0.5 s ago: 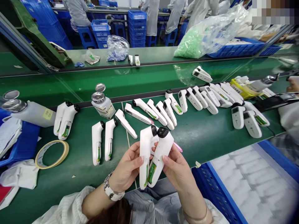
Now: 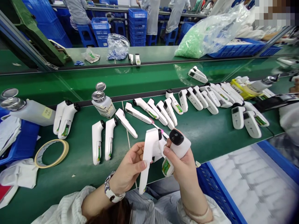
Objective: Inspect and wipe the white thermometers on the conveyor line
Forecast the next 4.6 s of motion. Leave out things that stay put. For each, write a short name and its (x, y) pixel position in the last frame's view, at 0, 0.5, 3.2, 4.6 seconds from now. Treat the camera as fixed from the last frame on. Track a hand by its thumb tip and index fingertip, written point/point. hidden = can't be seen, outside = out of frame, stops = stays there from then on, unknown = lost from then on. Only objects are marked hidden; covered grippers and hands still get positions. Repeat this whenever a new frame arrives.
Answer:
white infrared thermometer: (148, 158) (138, 155) hidden (142, 151)
white infrared thermometer: (175, 151) (155, 144) (168, 131) (156, 149)
left hand: (149, 160)/(149, 146) (135, 144)/(144, 151) unknown
right hand: (164, 147)/(170, 133) (158, 149)/(155, 140) (163, 135)/(168, 126) (151, 156)/(155, 141)

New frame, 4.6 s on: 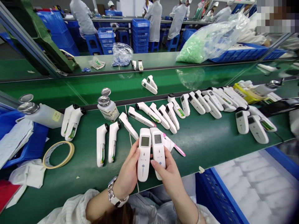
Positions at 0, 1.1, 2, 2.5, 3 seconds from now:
white infrared thermometer: (144, 154) (144, 161) (135, 173) (136, 175) (134, 171)
white infrared thermometer: (158, 152) (161, 160) (152, 165) (155, 168) (152, 163)
white wiping cloth: (168, 143) (168, 143) (170, 162) (166, 147) (152, 144)
left hand: (139, 147)/(141, 138) (145, 171)/(146, 155) (152, 175)/(144, 156) (154, 178)/(150, 162) (153, 176)/(147, 157)
right hand: (153, 160)/(157, 144) (156, 175)/(162, 156) (173, 160)/(172, 162) (164, 142)/(163, 144) (165, 165)/(162, 155)

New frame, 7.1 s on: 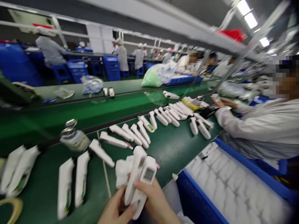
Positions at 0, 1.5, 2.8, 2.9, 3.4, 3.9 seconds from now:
white infrared thermometer: hidden (130, 180) (131, 175) (131, 175) (133, 172) (132, 173)
white infrared thermometer: (145, 185) (141, 179) (140, 176) (140, 174) stops
right hand: (134, 180)/(133, 172) (137, 176)/(137, 170) (140, 174)/(140, 161) (137, 175)/(138, 161) (135, 177)/(134, 165) (134, 178)/(132, 167)

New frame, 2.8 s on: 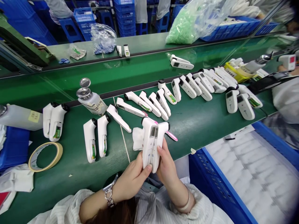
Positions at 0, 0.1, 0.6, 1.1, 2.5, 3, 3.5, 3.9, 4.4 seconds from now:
white infrared thermometer: (149, 143) (148, 143) (151, 141) (150, 141) (147, 145) (143, 144) (147, 148) (147, 149) (144, 146)
white infrared thermometer: (158, 146) (158, 144) (160, 142) (158, 143) (159, 147) (159, 144) (159, 150) (160, 151) (170, 143)
left hand: (151, 164)/(153, 152) (152, 166)/(152, 151) (149, 167)/(146, 143) (151, 165)/(143, 140) (154, 167)/(147, 139) (144, 156)/(139, 140) (144, 155)/(148, 144) (147, 158)/(149, 144) (144, 153)/(147, 145)
right hand: (158, 144)/(158, 132) (156, 145)/(157, 132) (154, 147)/(153, 135) (153, 147)/(150, 136) (162, 144)/(157, 134) (163, 144)/(157, 137) (160, 151)/(159, 137) (160, 154)/(159, 139) (160, 151)/(167, 138)

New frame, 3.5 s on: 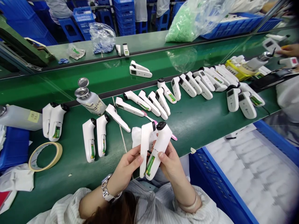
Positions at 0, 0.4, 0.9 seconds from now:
white infrared thermometer: (158, 150) (159, 151) (169, 143)
right hand: (158, 151)/(158, 137) (158, 154)/(158, 138) (158, 151)/(165, 137)

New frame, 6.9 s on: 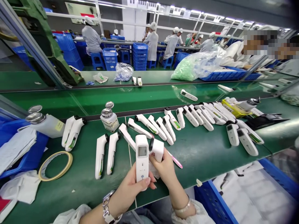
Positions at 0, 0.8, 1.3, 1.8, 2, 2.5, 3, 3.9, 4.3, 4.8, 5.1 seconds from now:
white infrared thermometer: (142, 159) (141, 163) (140, 160) (141, 162) (141, 162) (142, 163) (143, 164) (145, 169) (147, 166) (151, 162) (150, 162)
white infrared thermometer: (156, 151) (154, 162) (152, 163) (153, 166) (153, 165) (154, 178) (155, 169) (157, 173) (157, 171) (161, 161) (159, 162)
white wiping cloth: (154, 169) (154, 169) (154, 169) (159, 155) (157, 154) (151, 150) (164, 155) (168, 157) stops
left hand: (151, 176)/(150, 166) (149, 175)/(152, 162) (152, 180)/(151, 163) (152, 183)/(151, 166) (152, 182)/(151, 166) (154, 184)/(152, 167) (153, 183)/(152, 168) (146, 179)/(153, 166) (151, 180)/(155, 166) (155, 184)/(145, 157) (156, 190)/(145, 157)
right hand: (150, 154)/(155, 150) (151, 172)/(156, 154) (150, 169)/(152, 154) (157, 163)/(153, 155) (156, 167)/(153, 162) (150, 164)/(144, 155) (168, 157)/(165, 147) (163, 163)/(154, 162) (159, 166)/(155, 159) (156, 168)/(155, 157) (153, 167)/(153, 160)

